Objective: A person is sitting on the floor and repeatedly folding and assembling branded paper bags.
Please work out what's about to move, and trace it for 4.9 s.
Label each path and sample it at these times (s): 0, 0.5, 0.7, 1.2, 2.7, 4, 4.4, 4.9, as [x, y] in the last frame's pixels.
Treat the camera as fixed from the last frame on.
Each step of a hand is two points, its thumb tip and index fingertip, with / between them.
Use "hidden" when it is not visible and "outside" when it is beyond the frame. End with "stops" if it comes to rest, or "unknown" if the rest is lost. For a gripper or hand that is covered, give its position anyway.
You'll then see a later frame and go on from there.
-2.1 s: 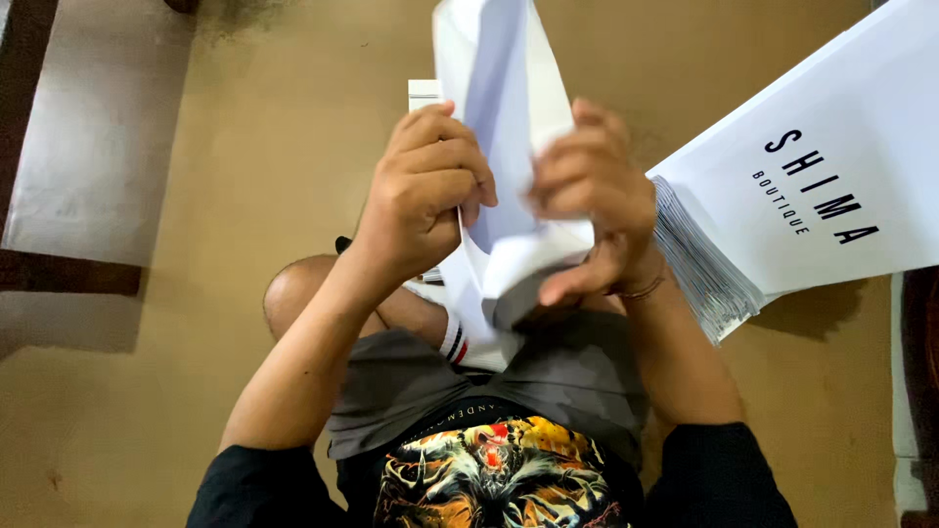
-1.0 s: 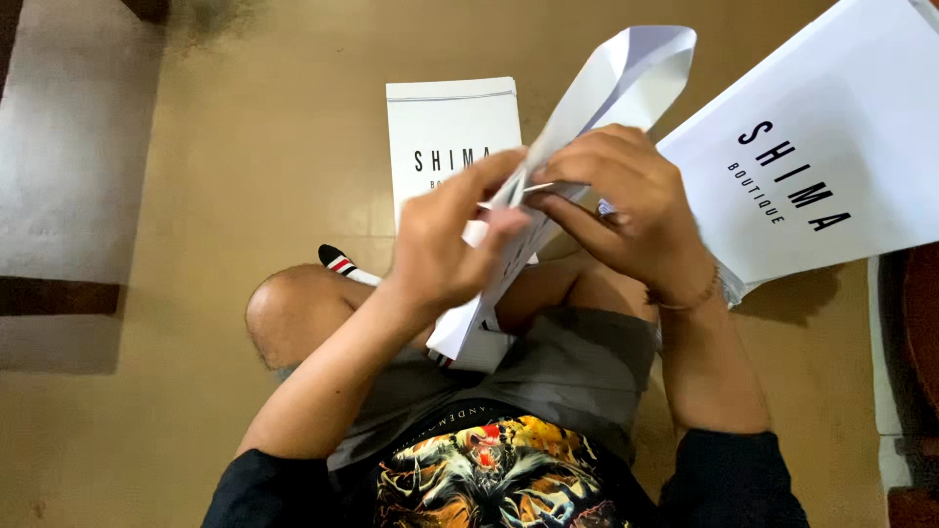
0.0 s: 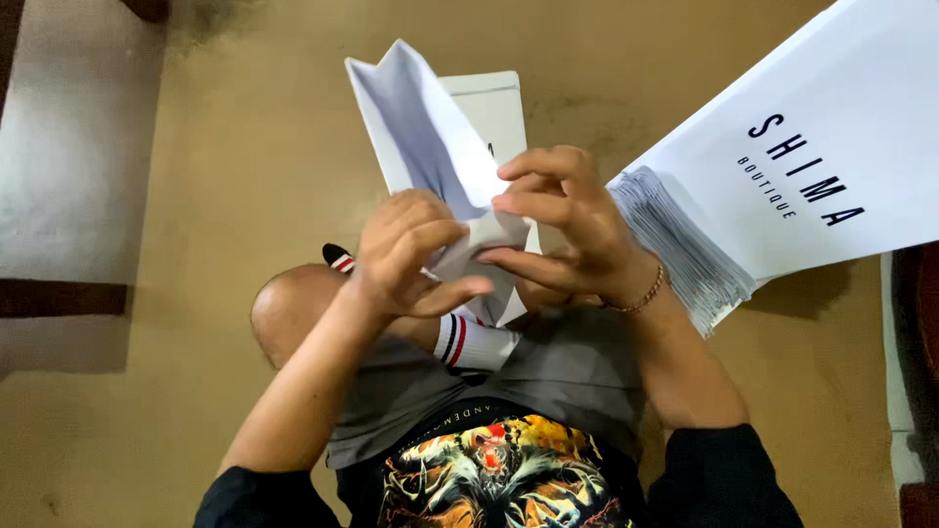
white SHIMA paper bag: [448, 183] [457, 178] [475, 191] [525, 260] [811, 169] stops
white SHIMA paper bag: [496, 135] [496, 135] [496, 135] [496, 135] [493, 148] [504, 225] [477, 195] [482, 201]
left hand: [475, 277]/[459, 231] [493, 259]/[433, 266] [481, 233]/[434, 212] [410, 269]/[400, 275] [411, 204]/[407, 195] [472, 251]/[492, 232] [386, 224]/[395, 214] [423, 250]/[416, 232]
right hand: [483, 252]/[506, 203] [488, 245]/[541, 254] [503, 268]/[538, 266] [625, 192]/[628, 206] [602, 174]/[632, 121] [512, 272]/[516, 260] [578, 209]/[577, 201] [556, 233]/[569, 216]

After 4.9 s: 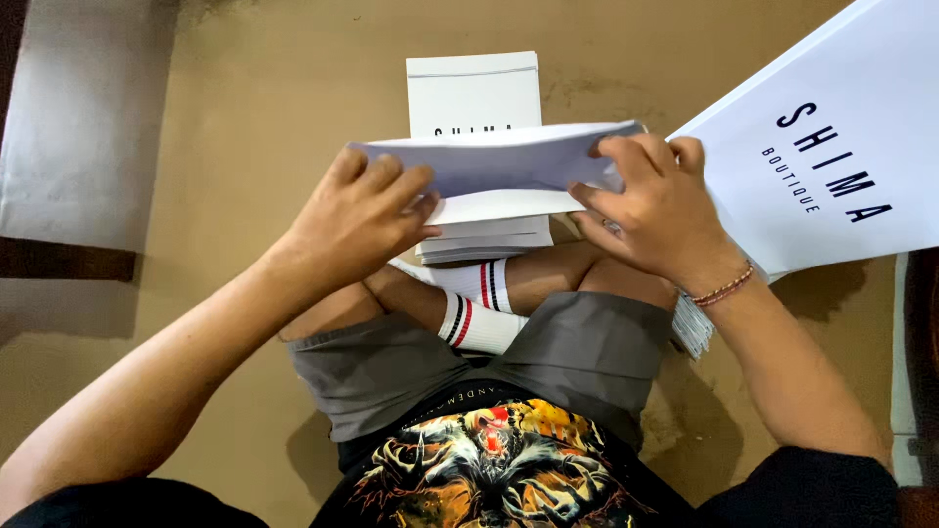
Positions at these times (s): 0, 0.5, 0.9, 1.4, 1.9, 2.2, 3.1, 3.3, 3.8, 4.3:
white SHIMA paper bag: [496, 176] [481, 161] [460, 115] [516, 160] [546, 144] [562, 140] [544, 127] [527, 124] [483, 127] [522, 129]
left hand: [434, 223]/[427, 204] [418, 189]/[405, 205] [419, 144]/[442, 191] [513, 277]/[493, 224] [550, 222]/[483, 226] [543, 174]/[473, 104] [494, 159]/[505, 107] [463, 169]/[476, 210] [495, 217]/[488, 179] [524, 206]/[460, 191]
right hand: [569, 213]/[584, 196] [542, 189]/[549, 190] [528, 225]/[578, 169] [575, 244]/[560, 191] [543, 161]/[601, 206] [598, 207]/[588, 203] [572, 199]/[629, 219] [571, 288]/[612, 173] [512, 201]/[541, 163] [535, 250]/[584, 232]

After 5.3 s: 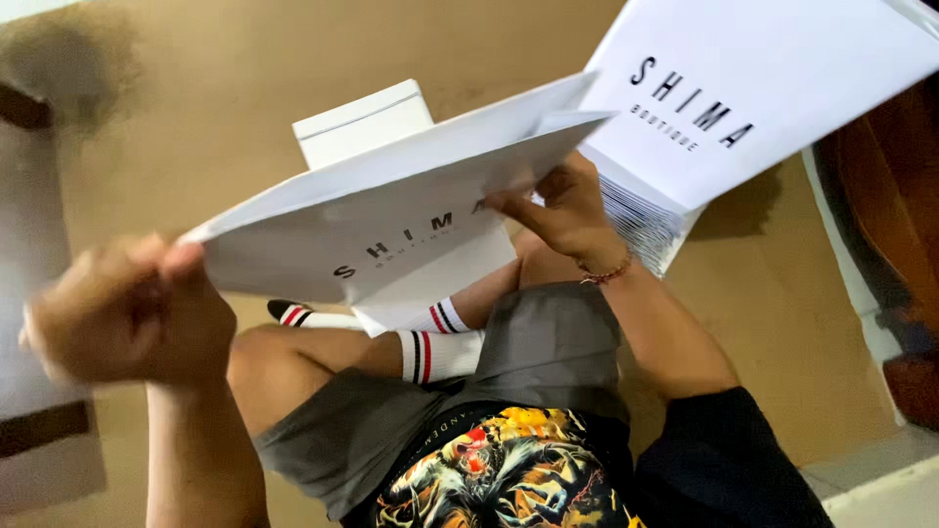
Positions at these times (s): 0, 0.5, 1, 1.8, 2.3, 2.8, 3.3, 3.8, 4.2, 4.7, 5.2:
white SHIMA paper bag: [411, 220] [750, 86] [677, 112] stops
white SHIMA paper bag: [367, 135] [367, 135] [413, 190] [303, 277] [282, 290] [335, 257] [321, 262] [256, 272] [267, 220] [359, 235] [379, 228]
left hand: [191, 242]/[179, 242] [360, 225]/[330, 214] [354, 253]/[348, 243] [306, 239]/[341, 201] [298, 214]/[299, 209] [350, 290]/[318, 278] [340, 283]/[342, 253] [336, 272]/[333, 282] [331, 236]/[358, 256] [347, 260]/[368, 260] [403, 307]/[407, 263]
right hand: [496, 200]/[518, 152] [830, 111]/[891, 89] [595, 180]/[615, 151] [451, 201]/[411, 180] [433, 255]/[445, 251] [479, 197]/[520, 190] [471, 223]/[461, 191] [415, 233]/[416, 234] [402, 254]/[415, 229] [411, 263]/[437, 258] [477, 275]/[475, 232]

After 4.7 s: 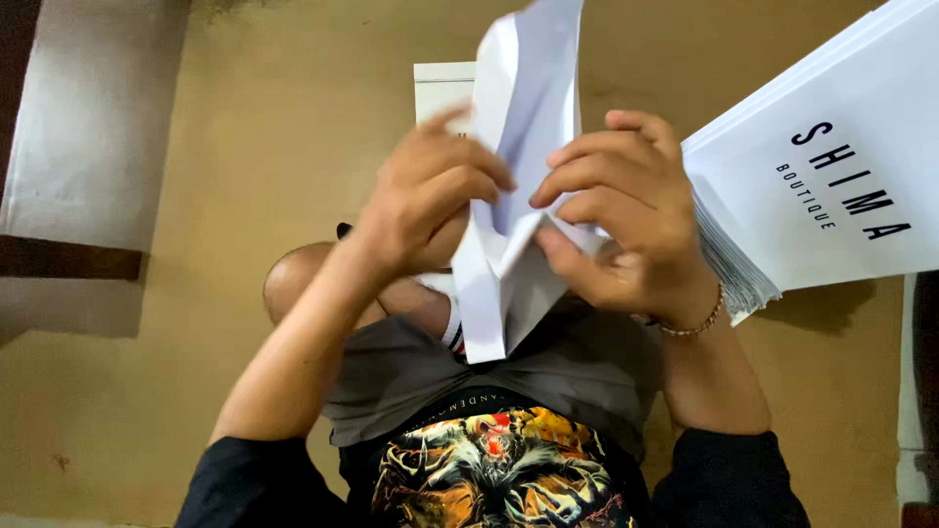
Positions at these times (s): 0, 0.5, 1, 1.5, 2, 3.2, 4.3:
white SHIMA paper bag: [521, 183] [531, 187] [556, 158] [638, 172] [538, 131] [508, 171] [535, 226]
left hand: [469, 205]/[485, 213] [502, 272]/[516, 230] [569, 258]/[490, 252] [582, 222]/[579, 201] [541, 173]/[558, 186] [526, 213]/[474, 236] [335, 179]/[330, 208]
right hand: [539, 232]/[565, 235] [590, 268]/[598, 224] [569, 225]/[613, 242] [596, 213]/[609, 201] [561, 244]/[571, 241] [527, 222]/[573, 242] [689, 231]/[712, 191]

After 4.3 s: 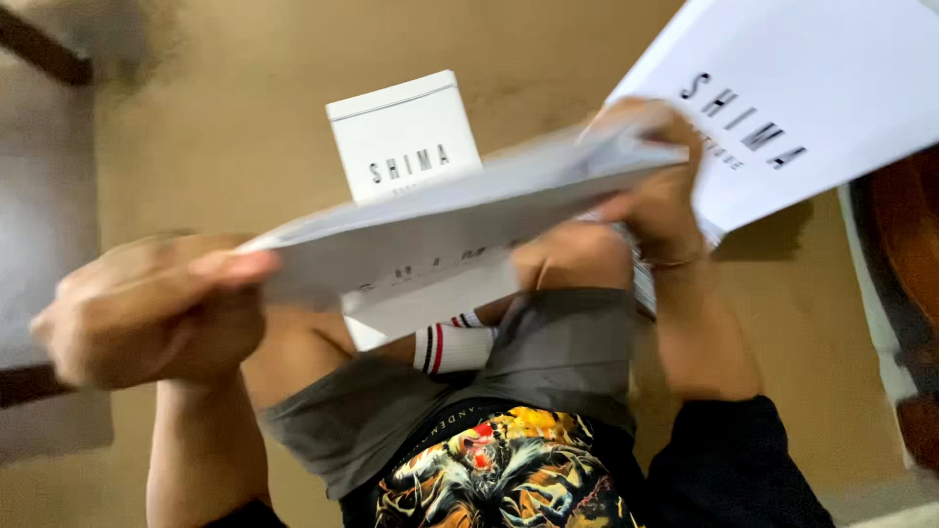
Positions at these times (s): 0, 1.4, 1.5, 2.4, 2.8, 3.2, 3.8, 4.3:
white SHIMA paper bag: [455, 235] [744, 115] stops
white SHIMA paper bag: [408, 161] [445, 164] [451, 172] [406, 244] [434, 210] [429, 209] [421, 197] [363, 171]
left hand: [224, 242]/[233, 269] [387, 235]/[378, 229] [385, 237]/[378, 232] [366, 208]/[369, 208] [408, 284]/[374, 259] [336, 238]/[350, 209] [400, 255]/[378, 261] [341, 206]/[375, 241]
right hand: [589, 205]/[604, 162] [500, 148]/[505, 69] [488, 123]/[487, 43] [456, 251]/[463, 247] [508, 220]/[530, 197] [531, 189]/[518, 181] [448, 232]/[453, 233] [455, 244]/[470, 177]

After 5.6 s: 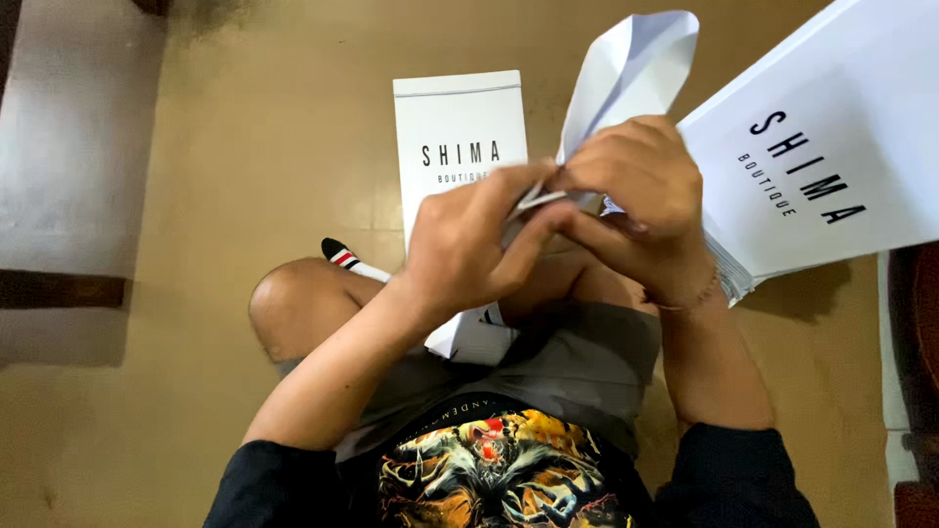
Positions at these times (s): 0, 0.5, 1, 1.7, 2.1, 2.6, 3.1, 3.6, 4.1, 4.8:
white SHIMA paper bag: [565, 176] [557, 143] [457, 187] [466, 188] [503, 254] [543, 210] [841, 174] [814, 162] stops
white SHIMA paper bag: [462, 158] [462, 158] [462, 158] [462, 158] [462, 158] [462, 158] [462, 158] [479, 162] [482, 187] [440, 269]
left hand: [562, 223]/[543, 167] [466, 168]/[468, 147] [456, 270]/[443, 231] [470, 236]/[437, 204] [457, 260]/[440, 263] [229, 185]/[227, 189] [444, 201]/[423, 187] [402, 214]/[400, 203] [443, 207]/[398, 154] [427, 160]/[420, 170]
right hand: [542, 208]/[558, 186] [574, 219]/[634, 225] [474, 251]/[486, 207] [496, 271]/[521, 262] [547, 221]/[541, 218] [627, 199]/[663, 181] [863, 245]/[916, 240] [633, 207]/[656, 179] [552, 129]/[543, 92] [516, 226]/[518, 224]

